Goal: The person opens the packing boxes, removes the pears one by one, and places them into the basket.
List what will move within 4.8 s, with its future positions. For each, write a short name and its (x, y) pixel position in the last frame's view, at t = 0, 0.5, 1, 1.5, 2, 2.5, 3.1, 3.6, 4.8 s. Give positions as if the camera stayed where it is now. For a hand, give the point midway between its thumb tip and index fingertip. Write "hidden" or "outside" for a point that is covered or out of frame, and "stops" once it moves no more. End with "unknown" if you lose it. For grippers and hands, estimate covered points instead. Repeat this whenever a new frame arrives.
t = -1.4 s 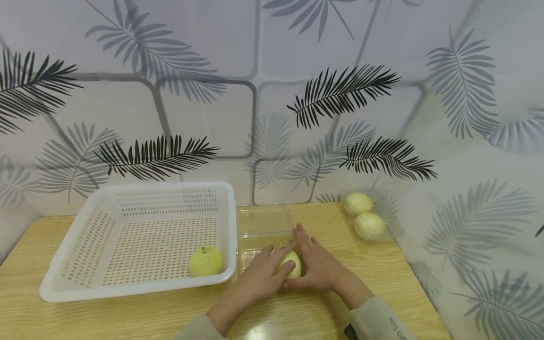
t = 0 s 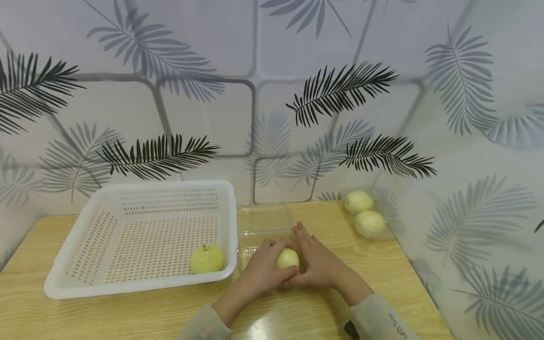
yellow pear: (286, 260) (290, 253) (270, 251) (240, 246) (203, 241) (180, 243) (173, 246) (168, 248) (169, 259)
left hand: (297, 251) (298, 244) (283, 246) (257, 244) (222, 238) (201, 238) (194, 239) (190, 242) (190, 249)

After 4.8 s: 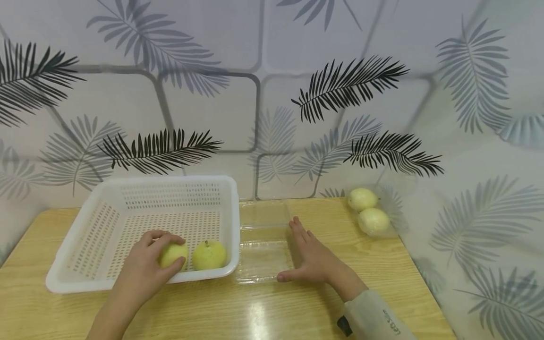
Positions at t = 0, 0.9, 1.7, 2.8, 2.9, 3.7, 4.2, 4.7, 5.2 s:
left hand: (192, 246) (193, 246) (191, 248) (216, 246) (235, 253) (299, 284) (355, 244) (363, 228) (365, 232)
right hand: (285, 241) (285, 241) (284, 241) (284, 241) (284, 241) (313, 224) (364, 213) (372, 215) (371, 218)

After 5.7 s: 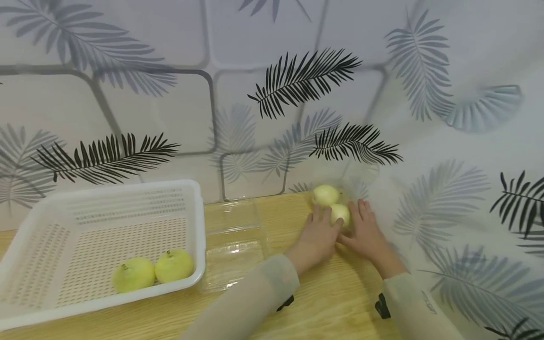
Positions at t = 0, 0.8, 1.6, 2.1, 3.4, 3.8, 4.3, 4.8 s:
clear plastic clamshell box: (334, 207) (320, 219) (316, 237) (314, 242) (310, 246) stops
pale yellow pear: (326, 196) (308, 210) (305, 228) hidden (300, 246) (296, 246) stops
pale yellow pear: (339, 215) (328, 229) (322, 247) (323, 252) stops
left hand: (334, 227) (323, 243) (311, 235) (309, 241) (308, 250) (313, 263) (315, 271) (319, 267)
right hand: (338, 214) (326, 225) (324, 239) (327, 238) (314, 243) (312, 242) (318, 242) (317, 242)

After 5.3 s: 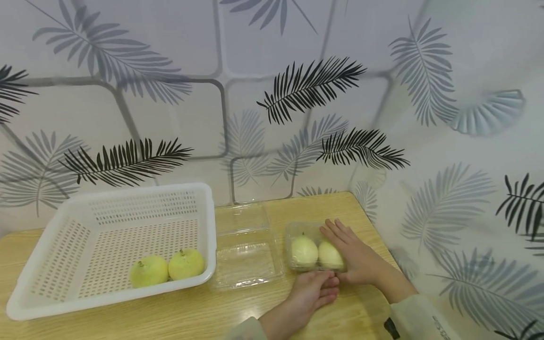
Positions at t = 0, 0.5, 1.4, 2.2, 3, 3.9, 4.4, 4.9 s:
left hand: (330, 267) (331, 265) (335, 264) stops
right hand: (323, 245) (323, 246) (324, 246) (325, 245) (350, 228) (342, 237) stops

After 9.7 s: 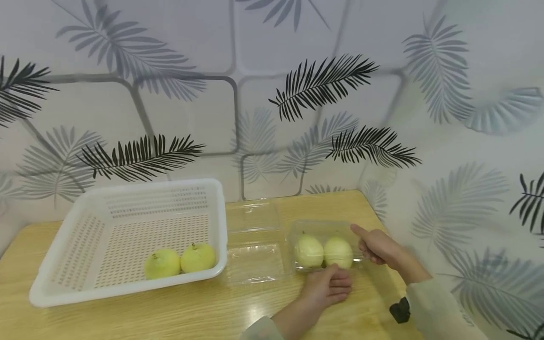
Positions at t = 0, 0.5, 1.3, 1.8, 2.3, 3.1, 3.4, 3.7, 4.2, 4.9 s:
right hand: (353, 233) (345, 227) (331, 239) (328, 225) (329, 213) (340, 201) (343, 196) (343, 197) (341, 197) (337, 200)

